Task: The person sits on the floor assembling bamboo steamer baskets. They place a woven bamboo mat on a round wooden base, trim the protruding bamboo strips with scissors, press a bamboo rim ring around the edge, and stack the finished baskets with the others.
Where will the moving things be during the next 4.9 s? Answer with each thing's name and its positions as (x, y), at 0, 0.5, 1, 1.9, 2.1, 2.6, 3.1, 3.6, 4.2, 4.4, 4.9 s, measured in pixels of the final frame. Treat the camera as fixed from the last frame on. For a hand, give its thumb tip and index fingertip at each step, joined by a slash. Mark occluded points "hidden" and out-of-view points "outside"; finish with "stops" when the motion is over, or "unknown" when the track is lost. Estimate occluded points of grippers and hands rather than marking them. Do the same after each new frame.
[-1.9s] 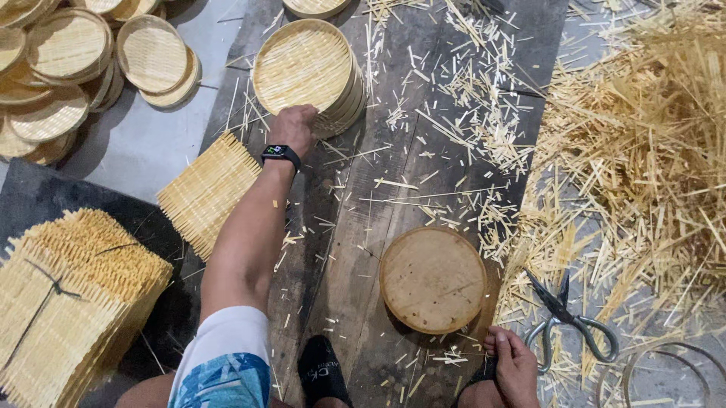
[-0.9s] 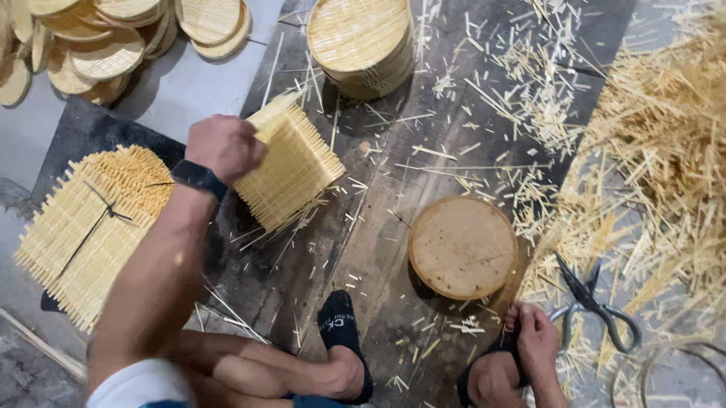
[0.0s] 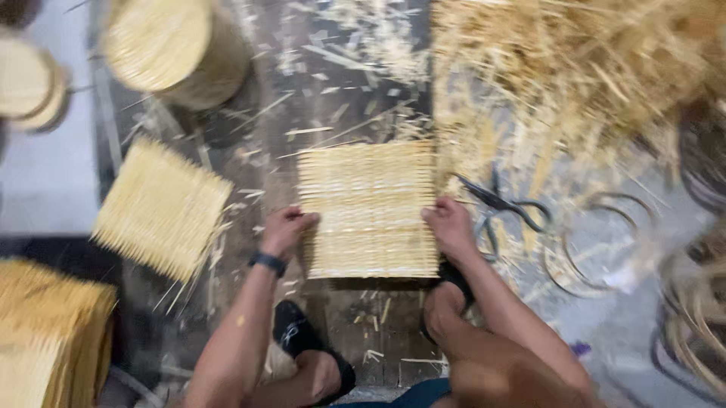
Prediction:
thin bamboo rim ring: (594, 246) (621, 250) (511, 236) (386, 236) (381, 221) (375, 194) (370, 204) stops
left hand: (315, 218)/(310, 218) (283, 212)/(253, 201) (420, 154)/(433, 157) (331, 141)/(323, 169) (308, 142)/(327, 168) (299, 173)/(302, 196) (300, 192)/(307, 212) (322, 191)/(319, 186) (323, 196)/(317, 189) (326, 196)/(321, 190) (326, 194)/(324, 191)
right hand: (420, 210)/(421, 205) (575, 257)/(577, 254) (568, 144)/(544, 156) (466, 144)/(479, 179) (469, 137)/(455, 168) (468, 143)/(451, 169) (453, 161)/(451, 195) (424, 186)/(428, 179) stops

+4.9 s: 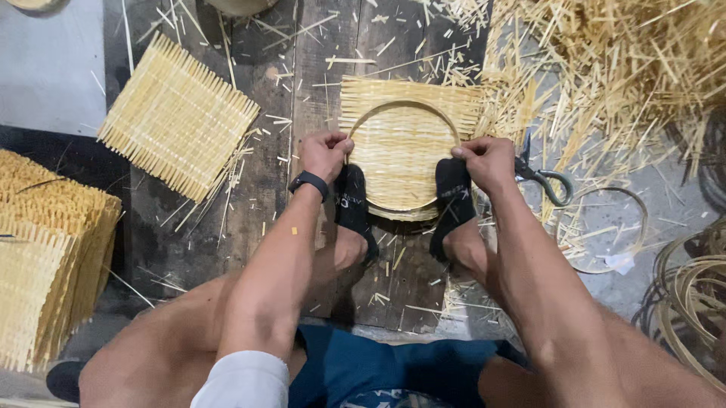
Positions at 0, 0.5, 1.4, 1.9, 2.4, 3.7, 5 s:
square woven bamboo mat: (406, 147) (421, 144) (409, 164) (402, 163) (411, 162) (421, 177) (401, 173)
thin bamboo rim ring: (403, 156) (412, 158) (411, 164) (398, 164) (406, 162) (417, 174) (403, 175)
round wooden base: hidden hidden hidden (396, 160) (407, 159) (418, 174) (407, 173)
large metal scissors: (529, 173) (529, 173) (529, 173) (522, 172) (526, 200) (480, 168) (478, 163)
left hand: (353, 140)/(351, 137) (411, 104)/(412, 99) (420, 123)/(403, 103) (374, 215)/(383, 192) (423, 192)/(410, 141) (424, 201)/(420, 138) (420, 185)/(403, 131)
right hand: (454, 149)/(459, 146) (370, 212)/(375, 170) (482, 73)/(473, 78) (511, 200)/(554, 169) (511, 222)/(521, 224) (487, 179)/(504, 168) (484, 183)/(513, 164)

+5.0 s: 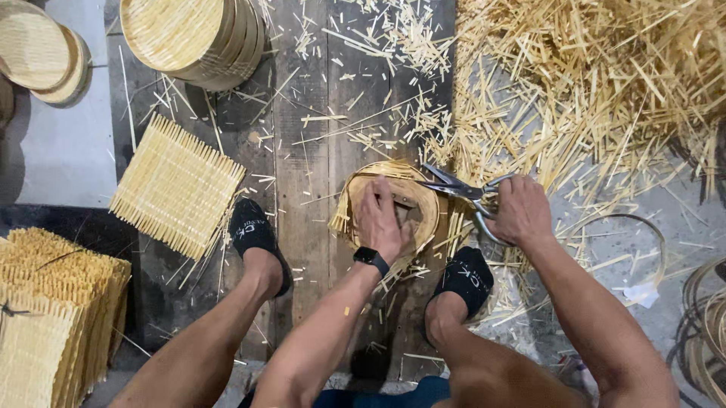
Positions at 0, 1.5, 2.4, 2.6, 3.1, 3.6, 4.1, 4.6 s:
square woven bamboo mat: (388, 213) (394, 216) (396, 215) (396, 216) (398, 220) (393, 221) (401, 228) (408, 237)
thin bamboo rim ring: (390, 215) (396, 218) (396, 219) (396, 218) (398, 220) (393, 221) (401, 228) (408, 237)
round wooden base: (394, 213) (397, 217) (397, 217) (396, 216) (398, 219) (393, 221) (401, 229) (406, 239)
large metal scissors: (471, 194) (464, 192) (448, 186) (463, 191) (448, 187) (447, 189) (549, 186) (546, 185)
left hand: (409, 223)/(384, 173) (413, 252)/(413, 210) (408, 238)/(393, 185) (400, 241)/(400, 187) (386, 239)/(422, 205) (381, 241)/(419, 224) (389, 196)/(375, 175) (406, 188)/(399, 185)
right hand: (478, 214)/(506, 193) (470, 205)/(493, 184) (475, 197)/(488, 188) (474, 193)/(490, 186) (466, 204)/(490, 183) (468, 208)/(475, 191) (532, 206)/(554, 197) (442, 219)/(450, 219)

